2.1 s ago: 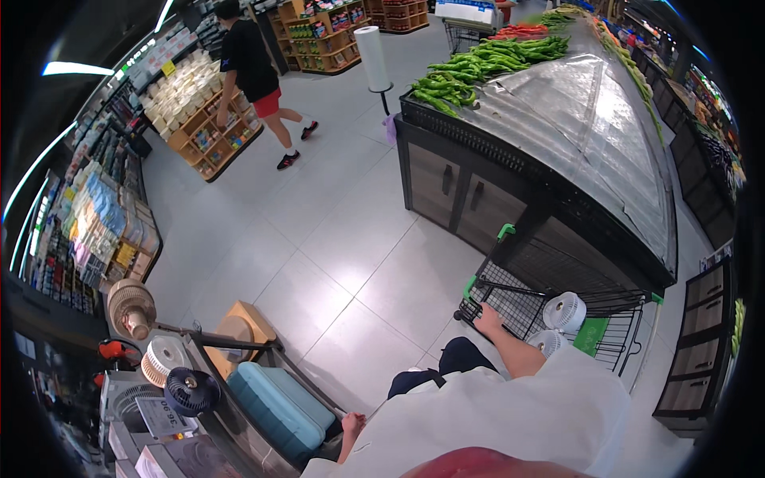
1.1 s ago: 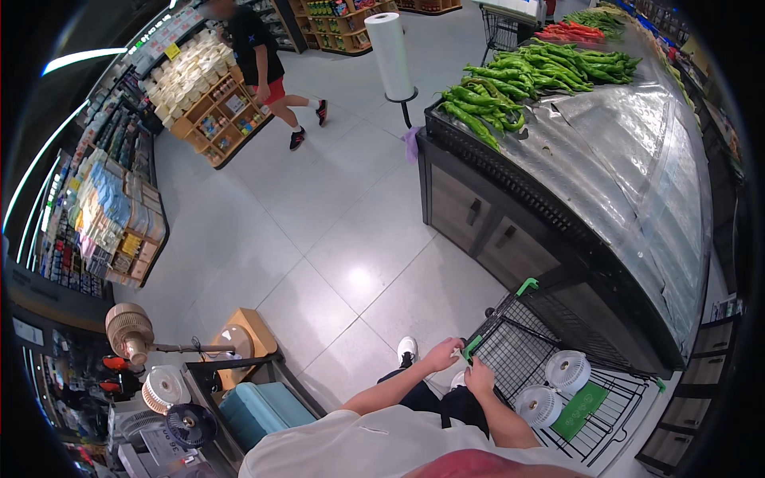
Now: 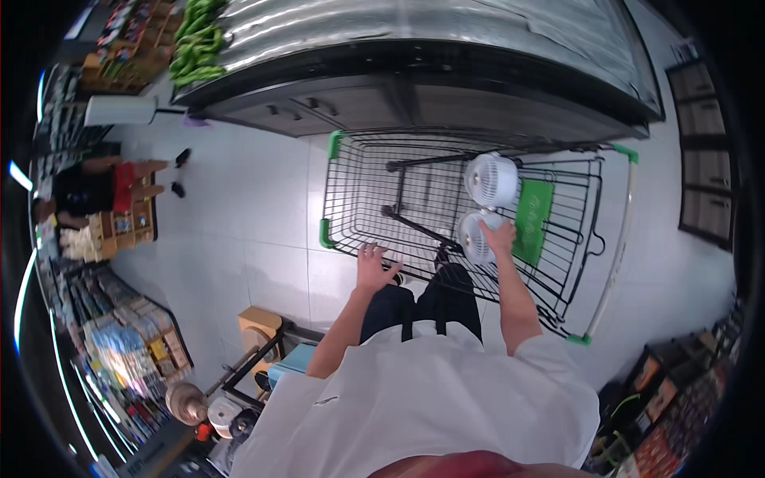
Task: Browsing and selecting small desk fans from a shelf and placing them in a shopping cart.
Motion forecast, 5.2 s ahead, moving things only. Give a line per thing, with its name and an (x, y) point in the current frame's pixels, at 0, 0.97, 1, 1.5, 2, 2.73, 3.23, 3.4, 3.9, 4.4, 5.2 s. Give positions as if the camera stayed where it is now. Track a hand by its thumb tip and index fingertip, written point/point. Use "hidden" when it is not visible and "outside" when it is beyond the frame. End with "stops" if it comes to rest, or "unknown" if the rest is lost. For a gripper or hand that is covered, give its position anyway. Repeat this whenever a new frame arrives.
small white desk fan: (482, 237) (481, 232) (482, 231) (484, 218) (441, 235) (297, 292) (279, 293) (263, 288) (266, 283) (265, 280) (235, 299)
left hand: (400, 266)/(386, 251) (390, 284)/(375, 270) (385, 285)/(369, 271) (275, 311)/(257, 302) (178, 359)/(150, 353) (267, 309)/(275, 287) (250, 325)/(253, 293) (242, 324)/(244, 291) (245, 320)/(247, 285) (246, 317)/(252, 280) (228, 331)/(228, 308)
right hand: (482, 226)/(511, 223) (489, 226)/(502, 229) (490, 224)/(499, 227) (508, 217)/(489, 219) (464, 250)/(458, 237) (296, 307)/(287, 263) (223, 303)/(213, 254) (119, 307)/(77, 278) unknown

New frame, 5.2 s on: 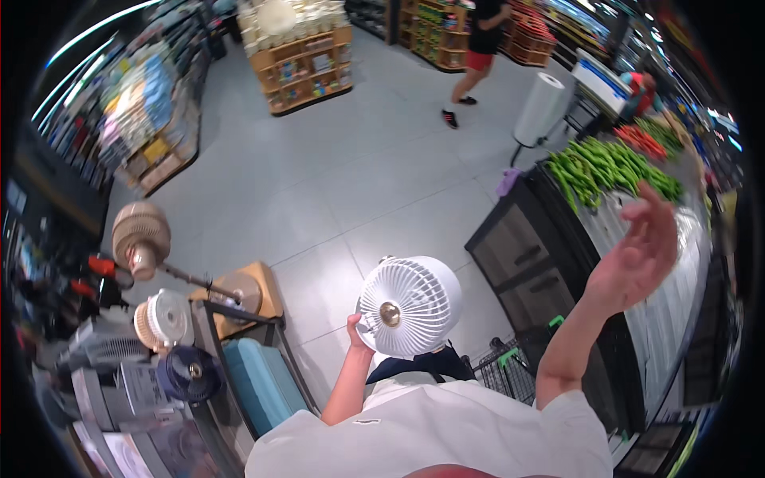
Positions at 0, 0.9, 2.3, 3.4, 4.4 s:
small white desk fan: (409, 307) (281, 444) outside hidden hidden
left hand: (357, 313)/(379, 297) (302, 449)/(303, 427) outside (484, 384)/(481, 390) (500, 424)/(492, 404)
right hand: (630, 288)/(655, 225) (304, 411)/(247, 396) outside/(240, 468) (502, 444)/(520, 437) (538, 407)/(554, 415)

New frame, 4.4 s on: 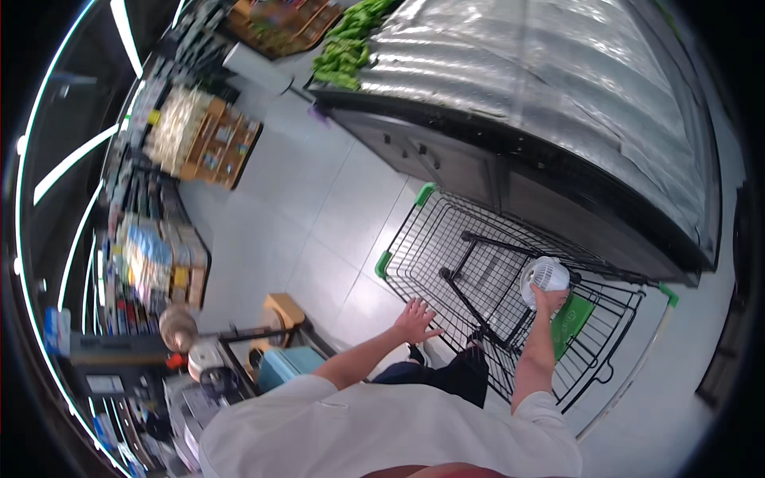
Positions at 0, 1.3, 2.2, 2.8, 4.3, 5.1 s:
black wire shopping cart with green trim: (502, 293) (502, 293) hidden hidden (452, 336) (494, 375)
small white desk fan: (545, 282) (254, 414) (217, 416) (236, 417) stops
left hand: (439, 332)/(429, 311) (277, 414)/(239, 399) (245, 416)/(229, 424) (246, 417)/(233, 433) (319, 382)/(325, 387) (422, 346)/(431, 324)
right hand: (527, 285)/(564, 284) (286, 401)/(250, 374) (236, 403)/(223, 415) (264, 409)/(272, 401) (461, 356)/(473, 339) (470, 356)/(484, 350)

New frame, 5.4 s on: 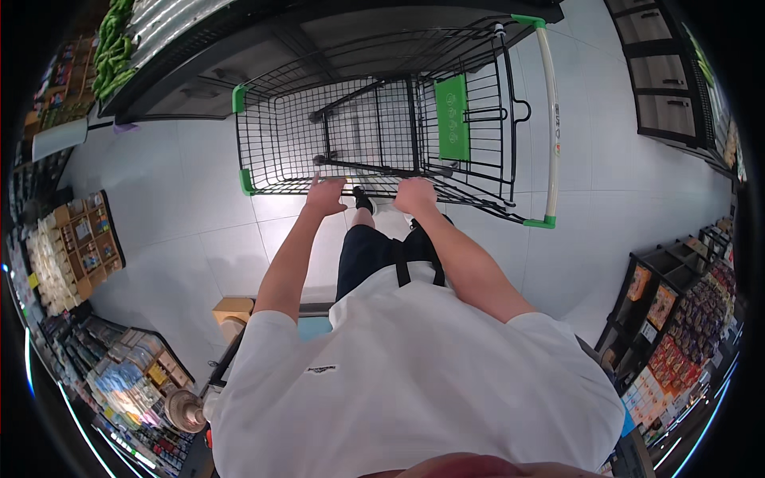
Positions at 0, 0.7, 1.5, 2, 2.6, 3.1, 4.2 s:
black wire shopping cart with green trim: (382, 131) (392, 124) (419, 154) (416, 140) stops
box with white fan picture: outside outside outside outside outside outside (279, 464)
left hand: (343, 208)/(342, 183) (337, 210)/(337, 205) (350, 176)/(344, 173) (391, 209)/(392, 201) (318, 390)/(318, 387) outside/(316, 471) (261, 430)/(281, 438)
right hand: (401, 200)/(406, 193) (397, 206)/(398, 207) (359, 207)/(367, 202) (278, 342)/(278, 338) (268, 387)/(269, 386) (266, 473)/(268, 466) (242, 447)/(262, 461)

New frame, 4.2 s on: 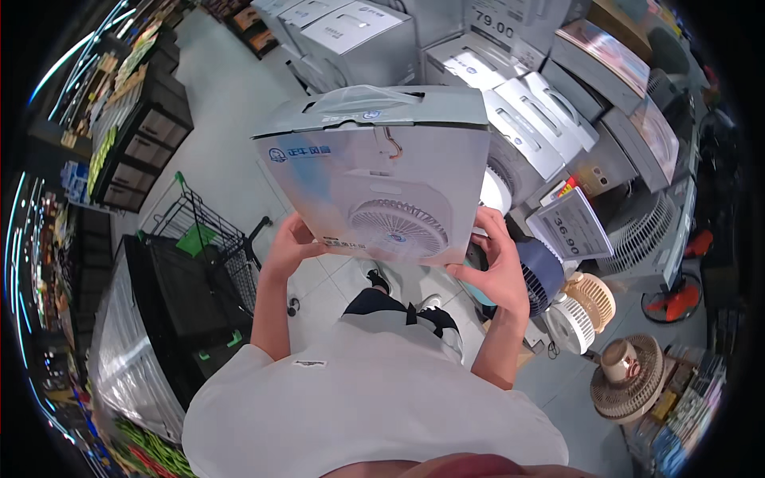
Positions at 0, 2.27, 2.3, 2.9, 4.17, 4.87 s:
box with white fan picture: (380, 177) (209, 253) (210, 250) stops
box with pink fan picture: (601, 62) (601, 62) (601, 62) (601, 62) (601, 62) (628, 70)
left hand: (324, 250)/(324, 213) (219, 253)/(220, 241) (219, 251)/(220, 240) (210, 227)/(214, 226) (349, 215)/(351, 215) (338, 256)/(338, 252)
right hand: (451, 268)/(465, 207) (337, 256)/(343, 259) (335, 259)/(342, 260) (329, 306)/(335, 302) (610, 133)/(608, 148) (666, 93)/(659, 106)

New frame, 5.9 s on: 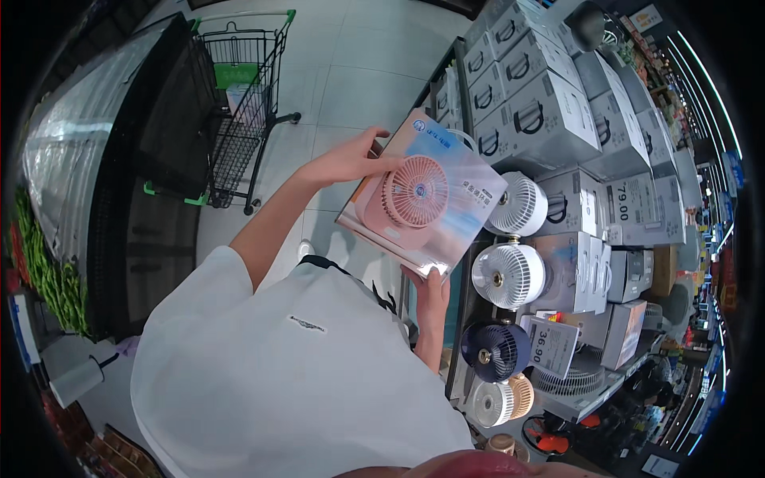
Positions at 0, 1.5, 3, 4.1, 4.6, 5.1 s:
black wire shopping cart with green trim: (233, 114) (233, 114) (222, 99) (316, 138) stops
box with pink fan picture: (421, 195) (224, 125) (237, 124) (237, 124) hidden hidden
left hand: (398, 165)/(386, 137) (215, 204)/(205, 213) (230, 189)/(215, 177) (439, 226)/(447, 223) (565, 233)/(574, 228) (555, 252)/(570, 232)
right hand: (432, 271)/(432, 251) (227, 119)/(234, 106) (347, 169)/(346, 167) (487, 311)/(493, 296) (557, 306)/(577, 311) (544, 302)/(557, 315)

